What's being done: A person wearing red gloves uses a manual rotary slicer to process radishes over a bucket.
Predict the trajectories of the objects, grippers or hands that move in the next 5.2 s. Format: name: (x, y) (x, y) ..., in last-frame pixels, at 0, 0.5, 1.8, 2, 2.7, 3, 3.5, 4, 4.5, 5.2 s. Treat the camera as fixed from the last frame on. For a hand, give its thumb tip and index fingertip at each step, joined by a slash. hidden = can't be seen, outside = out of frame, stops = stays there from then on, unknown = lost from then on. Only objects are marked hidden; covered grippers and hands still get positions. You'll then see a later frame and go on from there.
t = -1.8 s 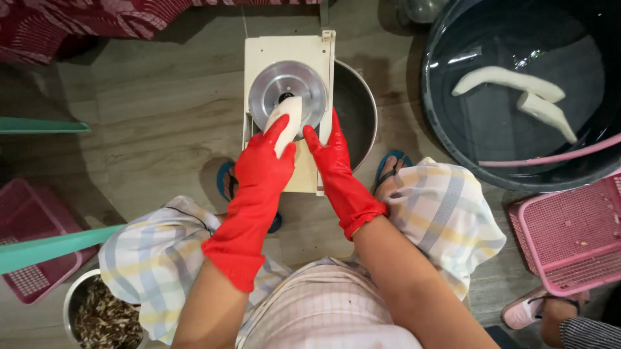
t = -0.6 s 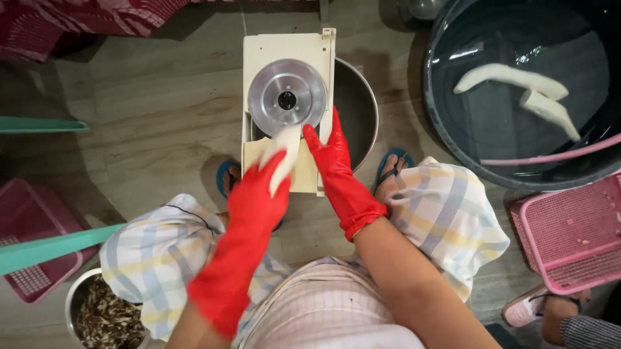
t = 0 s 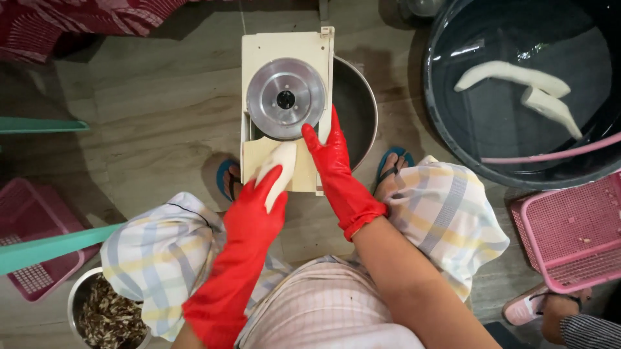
peeled white radish: (277, 173) (277, 130) (278, 171) (278, 173) (286, 134) (281, 135) (283, 175) (281, 174) (284, 165) (283, 168)
left hand: (286, 192)/(280, 168) (264, 146)/(264, 130) (288, 192)/(271, 163) (290, 196)/(275, 166) (298, 157)/(280, 129) (295, 157)/(276, 127) (294, 195)/(276, 169) (292, 193)/(276, 166) (293, 184)/(279, 157) (294, 188)/(278, 164)
right hand: (302, 120)/(332, 105) (325, 115)/(348, 97) (301, 121)/(331, 109) (300, 122)/(330, 110) (301, 122)/(330, 110) (301, 120)/(330, 108) stops

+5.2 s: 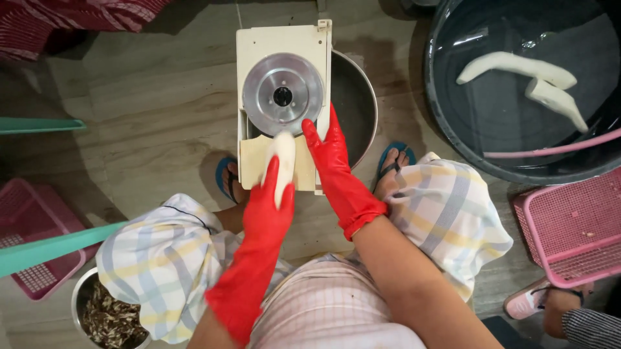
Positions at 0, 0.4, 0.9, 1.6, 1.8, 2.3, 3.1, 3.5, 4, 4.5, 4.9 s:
peeled white radish: (281, 166) (279, 167) (283, 147) (271, 146) (275, 161) (271, 156) (272, 173) (275, 131) (277, 138) (277, 144) (273, 175)
left hand: (292, 186)/(276, 162) (286, 189)/(273, 163) (292, 169)/(271, 136) (243, 156)/(276, 152) (251, 176)/(282, 176) (248, 179)/(257, 163) (283, 190)/(265, 164) (285, 152)/(268, 123) (286, 157)/(270, 131) (284, 157)/(270, 137) (286, 164)/(271, 142)
right hand: (299, 113)/(329, 101) (300, 113)/(329, 98) (300, 117)/(329, 99) (314, 116)/(322, 91) (292, 136)/(290, 102) (258, 154)/(281, 96) (300, 117)/(333, 96) stops

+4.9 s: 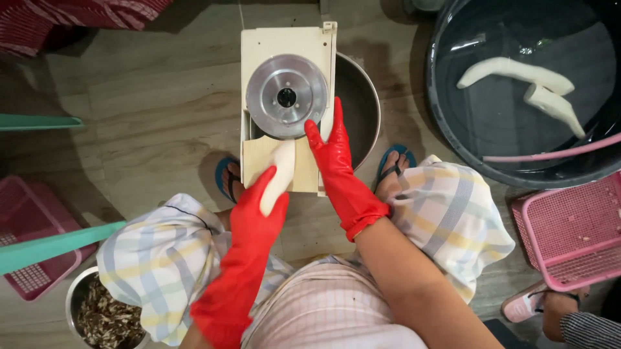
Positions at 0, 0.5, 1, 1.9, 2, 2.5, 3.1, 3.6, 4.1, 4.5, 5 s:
peeled white radish: (278, 175) (279, 175) (278, 176) (283, 160) (278, 173) (275, 126) (301, 143) (277, 165) (280, 171) (287, 123) (285, 119)
left hand: (291, 165)/(277, 142) (287, 193)/(269, 170) (287, 182)/(271, 158) (291, 175)/(277, 153) (286, 193)/(271, 168) (254, 149)/(272, 142) (276, 164)/(289, 145) (286, 185)/(263, 154) (288, 194)/(280, 167) (295, 146)/(284, 117) (292, 140)/(281, 112)
right hand: (307, 119)/(340, 98) (306, 118)/(339, 98) (307, 117)/(339, 99) (304, 116)/(337, 96) (305, 115)/(338, 95) (315, 115)/(342, 97) (325, 141)/(335, 116) (329, 120)/(343, 96) (302, 120)/(331, 107) stops

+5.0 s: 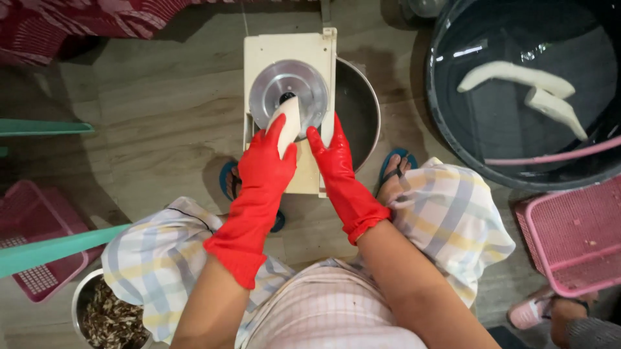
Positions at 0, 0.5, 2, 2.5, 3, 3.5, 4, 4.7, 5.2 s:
peeled white radish: (285, 124) (285, 125) (286, 143) (291, 143) (292, 160) (279, 172) (279, 174) (284, 158) (282, 162)
left hand: (292, 145)/(281, 117) (294, 144)/(282, 117) (295, 161)/(283, 135) (278, 157)/(285, 146) (271, 169)/(293, 167) (288, 192)/(271, 164) (290, 192)/(275, 165) (293, 177)/(281, 152) (291, 179)/(279, 154)
right hand: (302, 125)/(330, 110) (301, 125)/(329, 110) (303, 123)/(331, 108) (313, 123)/(320, 95) (299, 140)/(295, 101) (306, 126)/(335, 108) (304, 119)/(332, 107) stops

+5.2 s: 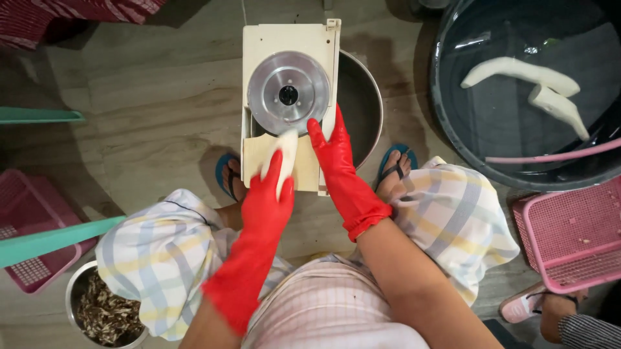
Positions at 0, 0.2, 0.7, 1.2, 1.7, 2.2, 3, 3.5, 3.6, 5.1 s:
peeled white radish: (282, 159) (288, 119) (287, 118) (288, 120) (292, 119) (293, 119) (286, 147) (268, 158) (271, 169) (278, 174)
left hand: (292, 177)/(280, 151) (299, 137)/(283, 109) (298, 136)/(283, 106) (297, 138)/(282, 108) (302, 136)/(288, 107) (303, 138)/(288, 109) (259, 160)/(277, 159) (278, 173)/(253, 147) (282, 183)/(261, 157) (287, 188)/(274, 163)
right hand: (304, 114)/(334, 101) (304, 117)/(333, 103) (304, 117)/(334, 102) (302, 119)/(332, 102) (303, 118)/(331, 102) (303, 116)/(331, 101) (269, 173)/(296, 93) (302, 127)/(324, 91) (316, 117)/(344, 92) (305, 115)/(336, 100)

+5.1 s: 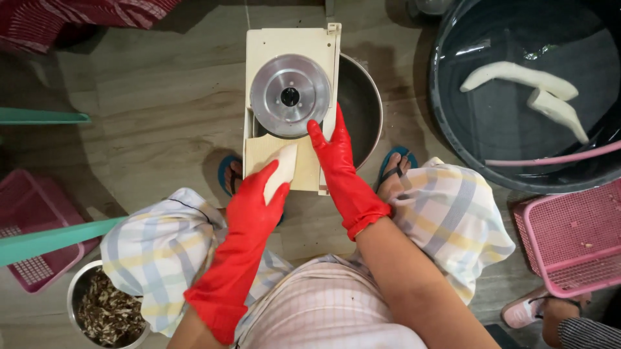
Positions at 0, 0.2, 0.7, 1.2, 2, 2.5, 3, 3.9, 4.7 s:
peeled white radish: (279, 173) (287, 137) (285, 143) (283, 152) (284, 135) (288, 125) (289, 118) (283, 148) (290, 147)
left hand: (288, 187)/(275, 162) (295, 151)/(282, 126) (295, 157)/(281, 133) (291, 165)/(276, 140) (292, 150)/(279, 124) (298, 140)/(283, 115) (296, 131)/(281, 107) (291, 158)/(275, 137) (271, 147)/(292, 157)
right hand: (306, 115)/(336, 100) (305, 115)/(336, 101) (306, 115)/(337, 101) (305, 115)/(336, 101) (304, 116)/(334, 102) (304, 120)/(335, 105) (301, 118)/(332, 103) (306, 117)/(335, 103) (304, 138)/(316, 105)

